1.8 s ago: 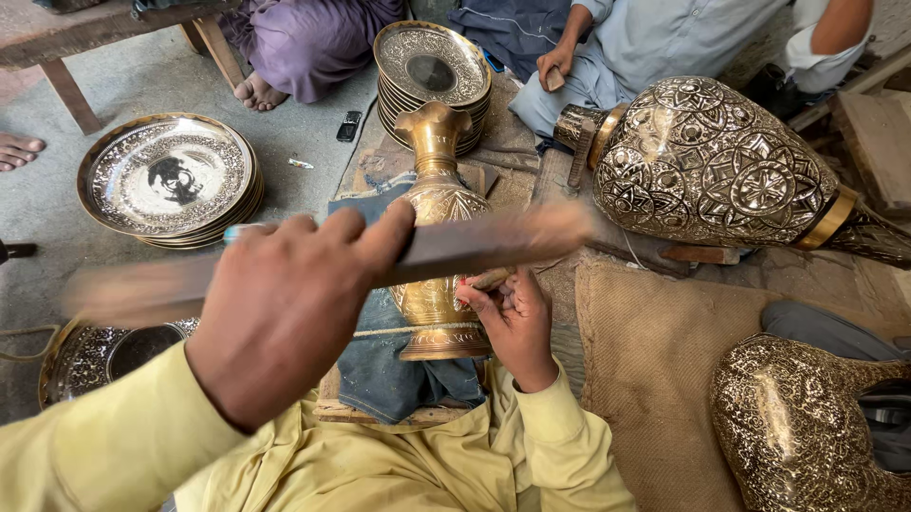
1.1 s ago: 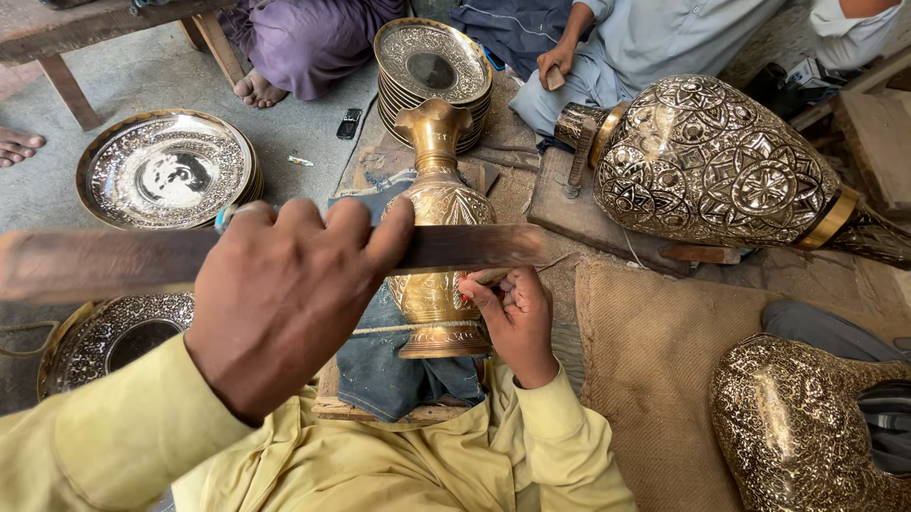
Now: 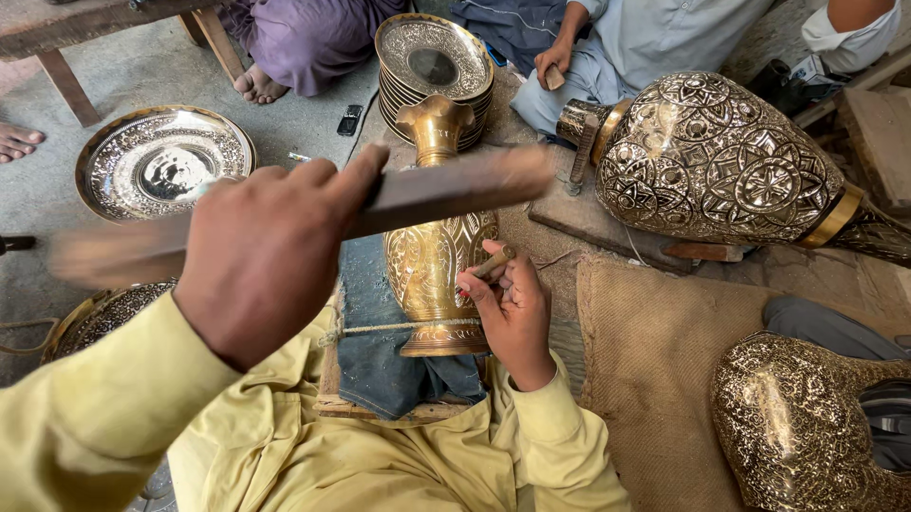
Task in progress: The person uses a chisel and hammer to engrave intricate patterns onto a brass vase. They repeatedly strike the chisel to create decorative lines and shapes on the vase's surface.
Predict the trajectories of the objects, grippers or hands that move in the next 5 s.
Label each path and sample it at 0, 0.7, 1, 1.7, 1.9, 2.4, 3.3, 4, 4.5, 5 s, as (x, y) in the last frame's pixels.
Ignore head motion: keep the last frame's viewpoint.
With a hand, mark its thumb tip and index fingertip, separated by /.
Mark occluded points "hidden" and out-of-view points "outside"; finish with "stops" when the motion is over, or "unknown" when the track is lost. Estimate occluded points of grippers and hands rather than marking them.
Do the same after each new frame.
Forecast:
long wooden striking stick: (306, 216) (284, 230) (361, 231) (348, 233) (348, 239) (279, 249) (304, 241) (333, 245) (259, 205) (337, 222)
left hand: (344, 216)/(372, 155) (336, 233)/(383, 175) (341, 244)/(385, 175) (347, 245)/(390, 181) (349, 248)/(395, 181) (345, 253)/(394, 188) (348, 248)/(398, 185) (343, 257)/(398, 190) (323, 201)/(357, 157) (343, 228)/(388, 162)
right hand: (466, 278)/(484, 247) (462, 277)/(475, 265) (466, 278)/(481, 259) (464, 278)/(478, 258) (463, 277)/(476, 266) (463, 277)/(472, 267) (464, 276)/(473, 255) (458, 281)/(467, 262) (465, 274)/(478, 242) (459, 277)/(474, 257)

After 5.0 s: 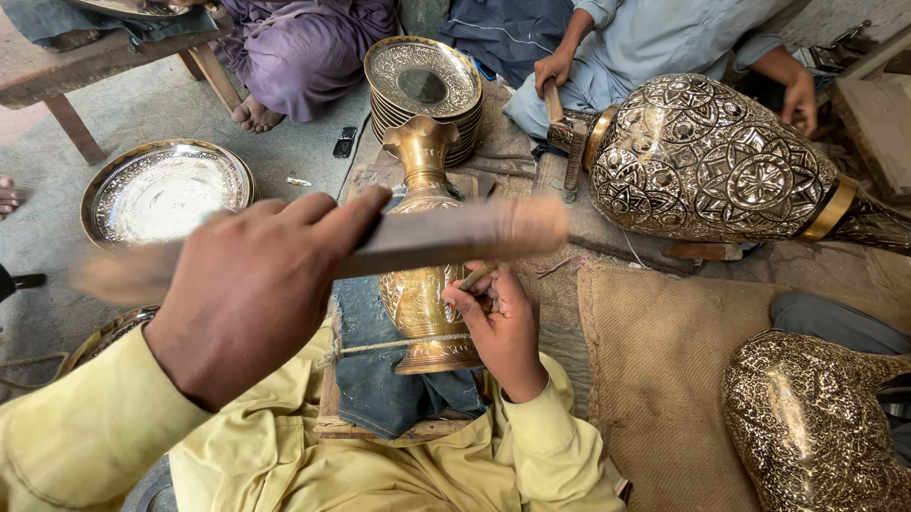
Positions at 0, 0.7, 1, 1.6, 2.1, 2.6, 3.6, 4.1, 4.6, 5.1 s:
long wooden striking stick: (322, 247) (331, 246) (261, 254) (332, 247) (277, 249) (342, 240) (318, 236) (308, 247) (294, 217) (318, 218)
small engraving chisel: (473, 279) (473, 278) (472, 282) (476, 277) (472, 282) (482, 274) stops
left hand: (328, 253)/(368, 187) (322, 251)/(363, 201) (329, 251)/(371, 191) (337, 252)/(378, 194) (348, 249)/(386, 195) (348, 236)/(381, 183) (350, 226)/(377, 189) (341, 240)/(358, 206) (367, 211)/(371, 186) (365, 208)/(386, 179)
right hand: (452, 293)/(466, 272) (452, 294)/(466, 272) (453, 289)/(464, 280) (456, 291)/(471, 270) (452, 291)/(467, 279) (463, 289)/(476, 266) (465, 289)/(479, 265) (467, 287)/(485, 253) stops

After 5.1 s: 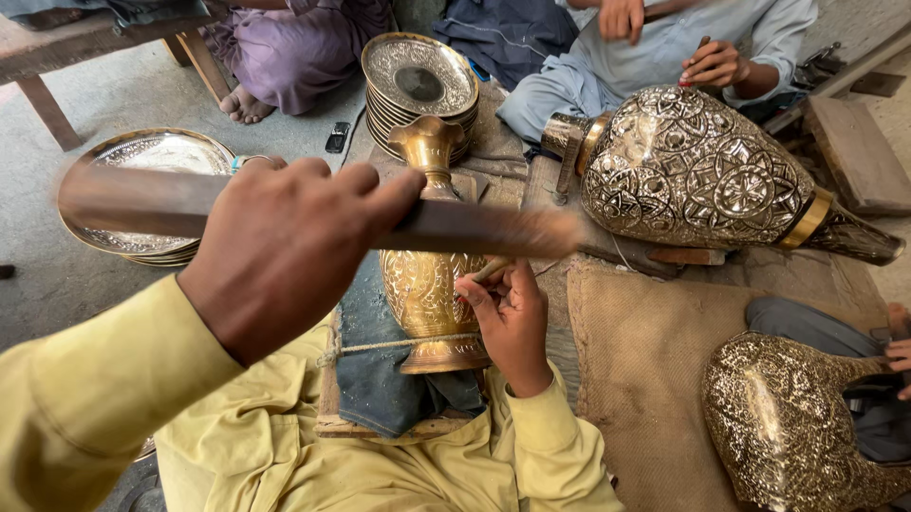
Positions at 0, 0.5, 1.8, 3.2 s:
long wooden striking stick: (322, 213) (365, 213) (367, 218) (303, 215)
left hand: (370, 205)/(391, 177) (366, 211)/(385, 179) (371, 205)/(378, 191) (374, 210)/(390, 188)

